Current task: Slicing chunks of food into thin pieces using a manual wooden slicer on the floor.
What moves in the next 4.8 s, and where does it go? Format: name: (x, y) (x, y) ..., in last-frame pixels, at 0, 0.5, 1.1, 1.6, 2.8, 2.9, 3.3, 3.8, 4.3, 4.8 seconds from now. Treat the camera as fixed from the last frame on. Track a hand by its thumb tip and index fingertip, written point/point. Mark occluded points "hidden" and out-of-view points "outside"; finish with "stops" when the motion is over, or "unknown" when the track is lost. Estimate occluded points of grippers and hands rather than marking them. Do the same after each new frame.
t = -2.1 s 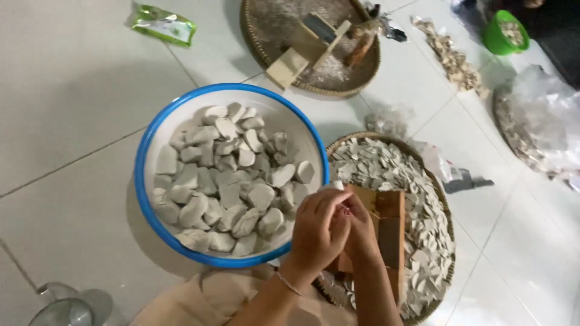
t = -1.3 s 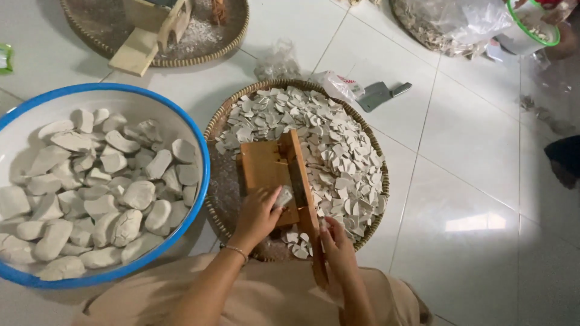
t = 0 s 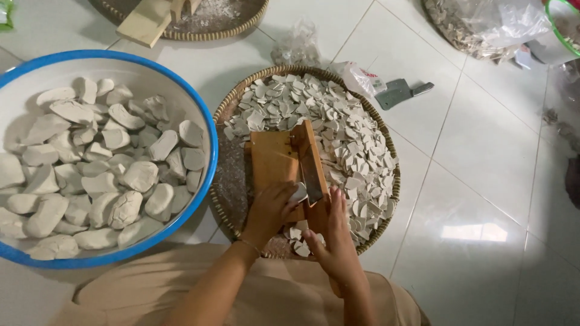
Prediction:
right hand: (304, 231)/(337, 191) (300, 234)/(327, 196) (314, 230)/(338, 207) (331, 230)/(345, 205) (318, 235)/(320, 230) (322, 235)/(321, 232) (328, 230)/(329, 234) (318, 235)/(321, 232) (317, 236)/(325, 227) (330, 230)/(332, 237)

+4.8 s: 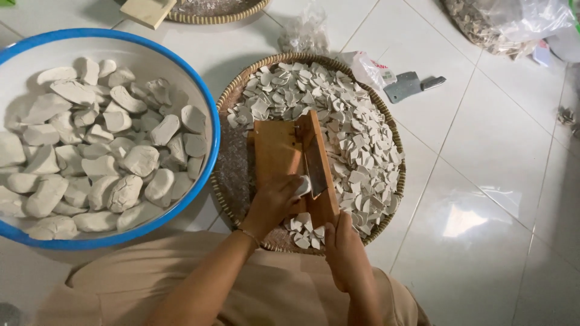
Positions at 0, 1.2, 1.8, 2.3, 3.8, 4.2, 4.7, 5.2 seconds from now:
pale grey food chunk: (303, 186) (299, 189) (295, 187) (288, 184) (299, 189) stops
left hand: (298, 196)/(304, 179) (294, 195)/(298, 183) (294, 181)/(291, 173) (284, 189)/(286, 170) (301, 196)/(293, 180) (304, 196)/(299, 183) (300, 196)/(298, 179) (295, 198)/(296, 179)
right hand: (331, 225)/(333, 232) (314, 230)/(320, 228) (314, 230)/(319, 227) (314, 230)/(321, 223) (316, 232)/(320, 225) (329, 227)/(334, 236) (319, 231)/(321, 235) (317, 234)/(320, 236)

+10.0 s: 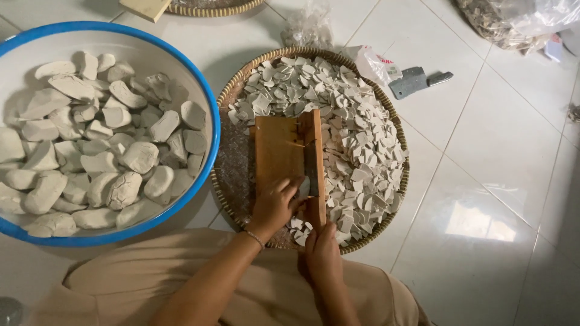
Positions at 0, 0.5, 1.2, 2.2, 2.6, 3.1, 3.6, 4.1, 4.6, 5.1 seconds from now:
left hand: (299, 195)/(304, 176) (305, 195)/(308, 179) (293, 193)/(304, 179) (299, 199)/(305, 180) (298, 194)/(306, 178) (287, 197)/(303, 176) (301, 198)/(306, 182) (295, 192)/(303, 181) (298, 196)/(303, 177) (303, 198)/(307, 181)
right hand: (315, 232)/(318, 233) (330, 230)/(332, 236) (318, 234)/(322, 232) (330, 232)/(330, 237) (318, 234)/(321, 236) (314, 233)/(318, 235) (331, 233)/(334, 238) (319, 236)/(322, 236) (313, 233)/(319, 234) (329, 233)/(331, 238)

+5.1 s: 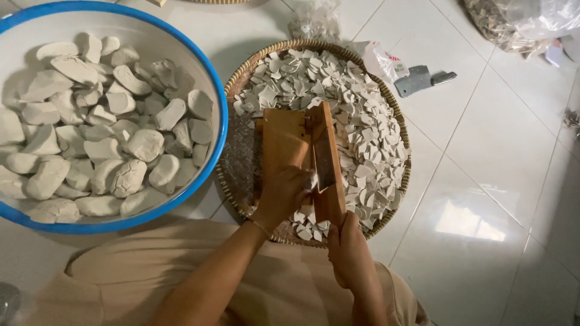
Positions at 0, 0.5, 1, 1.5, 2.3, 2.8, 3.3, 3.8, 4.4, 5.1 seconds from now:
right hand: (336, 226)/(338, 231) (321, 229)/(325, 228) (320, 226)/(326, 228) (332, 228)/(337, 230) (317, 230)/(323, 224) (337, 228)/(339, 232) (324, 231)/(328, 232) (315, 232)/(322, 228) (338, 227)/(339, 230) (323, 232)/(327, 233)

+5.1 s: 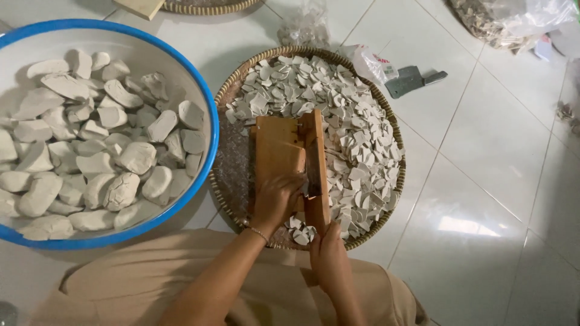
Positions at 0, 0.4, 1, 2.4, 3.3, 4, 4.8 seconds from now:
left hand: (301, 193)/(307, 180) (292, 190)/(303, 183) (300, 191)/(307, 181) (302, 192)/(306, 183) (299, 193)/(305, 182) (302, 194)/(303, 184) (290, 209)/(291, 182)

